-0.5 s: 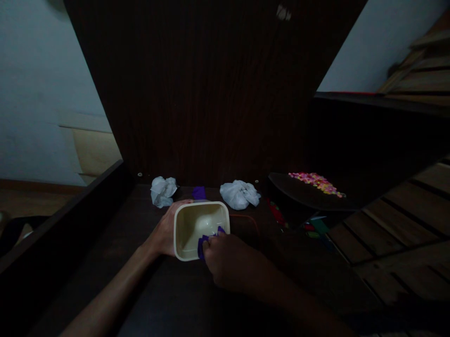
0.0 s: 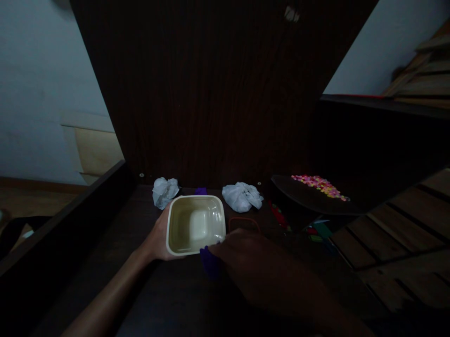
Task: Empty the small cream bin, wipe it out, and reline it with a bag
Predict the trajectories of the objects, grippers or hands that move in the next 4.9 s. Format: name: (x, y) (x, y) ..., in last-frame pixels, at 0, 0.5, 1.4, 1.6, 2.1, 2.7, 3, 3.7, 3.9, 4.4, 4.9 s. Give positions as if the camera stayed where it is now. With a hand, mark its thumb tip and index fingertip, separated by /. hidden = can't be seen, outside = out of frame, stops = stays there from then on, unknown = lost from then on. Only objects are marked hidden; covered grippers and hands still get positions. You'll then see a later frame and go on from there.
purple wiping cloth: (210, 261) (231, 193) hidden hidden hidden hidden hidden hidden hidden hidden hidden
white plastic liner bag: (165, 192) (165, 192) (165, 192) (165, 192) (165, 192) (160, 193) (161, 190) (178, 193) (182, 184) (190, 177) (190, 184)
left hand: (189, 250)/(183, 203) (184, 258)/(193, 206) (179, 235)/(187, 212) (179, 229)/(189, 210) (172, 208)/(173, 201) (155, 197)/(150, 189) (152, 180)/(153, 163) (174, 177)/(193, 148) (163, 167)/(181, 141) (141, 143)/(148, 151) (153, 153)/(148, 153)
right hand: (227, 263)/(211, 264) (237, 187)/(233, 190) (221, 199)/(209, 203) (221, 209)/(211, 212) (240, 236)/(230, 236) (220, 271)/(211, 277) (229, 242)/(219, 246) (202, 183)/(200, 166) (210, 176)/(215, 171) (229, 160)/(228, 166) (229, 149)/(236, 159)

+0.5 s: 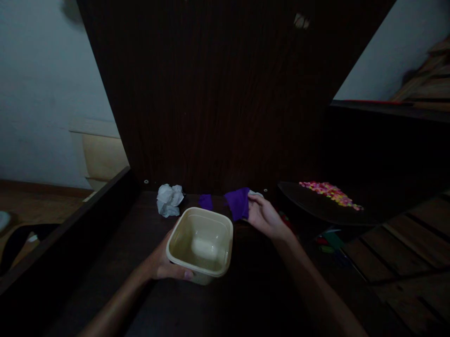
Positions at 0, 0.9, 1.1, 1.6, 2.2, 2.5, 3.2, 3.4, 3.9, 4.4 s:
small cream bin: (201, 245) (204, 235) (207, 233) (210, 242) stops
white plastic liner bag: (169, 199) (169, 199) (169, 199) (169, 199) (164, 201) (166, 200) (184, 206) (189, 196) (196, 188) (196, 194)
left hand: (191, 277)/(199, 217) (185, 249)/(192, 222) (185, 242)/(194, 220) (177, 218)/(177, 209) (159, 206)/(155, 197) (158, 190)/(159, 172) (181, 190)/(201, 160) (170, 179)/(188, 152) (148, 154)/(154, 161) (159, 163)/(154, 163)
right hand: (244, 196)/(240, 199) (228, 209)/(215, 213) (228, 220)/(217, 222) (249, 251)/(237, 249) (229, 290)/(219, 296) (240, 262)/(230, 266) (210, 194)/(207, 177) (218, 188)/(223, 182) (238, 171)/(236, 176) (237, 158)/(244, 169)

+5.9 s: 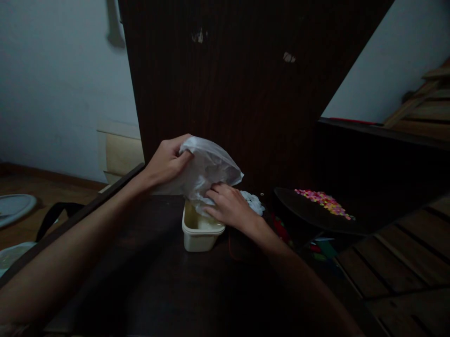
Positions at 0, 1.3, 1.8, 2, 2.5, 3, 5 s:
white plastic liner bag: (207, 173) (200, 226) (193, 222) (193, 224) (192, 227) (206, 231) (204, 238)
left hand: (196, 150)/(195, 157) (182, 231)/(172, 244) (190, 244)/(185, 215) (190, 244)/(192, 219) (185, 235)/(193, 231) (198, 236)/(198, 239) unknown
right hand: (207, 208)/(205, 200) (210, 198)/(204, 203) unknown

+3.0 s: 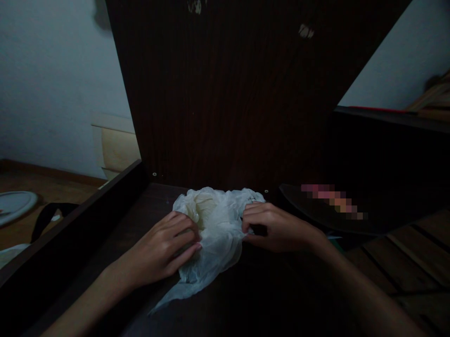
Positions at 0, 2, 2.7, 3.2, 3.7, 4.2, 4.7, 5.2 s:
white plastic liner bag: (207, 238) (205, 243) (204, 241) (205, 240) (205, 242) (202, 240) (203, 242) (199, 246)
right hand: (243, 237)/(246, 240) (231, 222)/(238, 229) (217, 193)/(216, 198) (229, 193)/(227, 195) (199, 235)/(197, 234) unknown

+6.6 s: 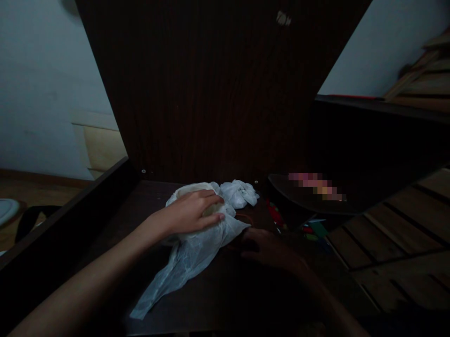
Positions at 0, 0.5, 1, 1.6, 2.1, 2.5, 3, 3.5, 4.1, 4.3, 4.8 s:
white plastic liner bag: (198, 234) (193, 229) (194, 224) (194, 233) stops
brown bin rim ring: (247, 231) (256, 236) (239, 190) (198, 201) (200, 202) stops
left hand: (223, 216)/(226, 207) (205, 226)/(219, 234) (196, 232)/(217, 222) (179, 221)/(181, 222) (188, 218)/(184, 186) (186, 215)/(183, 188) (187, 216)/(183, 188) (186, 214)/(182, 187) (186, 214)/(182, 188) stops
right hand: (245, 254)/(243, 248) (257, 252)/(256, 254) (242, 216)/(244, 219) (201, 225)/(205, 221) (216, 212)/(210, 195) (216, 212)/(209, 194) (217, 213)/(212, 185) (216, 211)/(210, 187) (215, 223)/(208, 188) (215, 224)/(208, 188) (218, 227)/(218, 196)

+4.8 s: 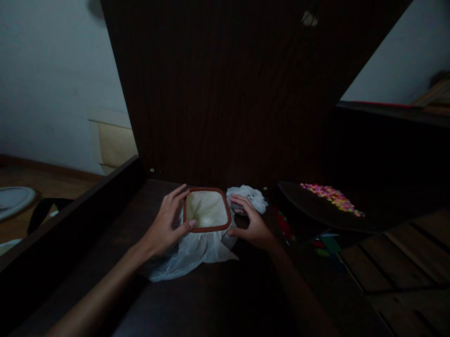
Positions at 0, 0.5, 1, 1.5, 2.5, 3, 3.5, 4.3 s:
small cream bin: (207, 219) (207, 219) (207, 219) (207, 219) (205, 217) (201, 218) (199, 221) (199, 224)
white plastic liner bag: (200, 240) (204, 240) (203, 240) (202, 236) (203, 225) (201, 225) (200, 230) (196, 236)
brown bin rim ring: (207, 209) (210, 211) (210, 209) (207, 209) (204, 206) (201, 209) (200, 213) (201, 216)
left hand: (195, 219)/(192, 193) (215, 221)/(213, 191) (216, 213)/(214, 191) (184, 241)/(177, 205) unknown
right hand: (226, 235)/(227, 202) (229, 227)/(234, 236) (235, 228)/(235, 224) (228, 234)/(230, 223) (228, 199)/(218, 196) (217, 187)/(209, 184) (214, 191)/(207, 191) (212, 188)/(206, 190)

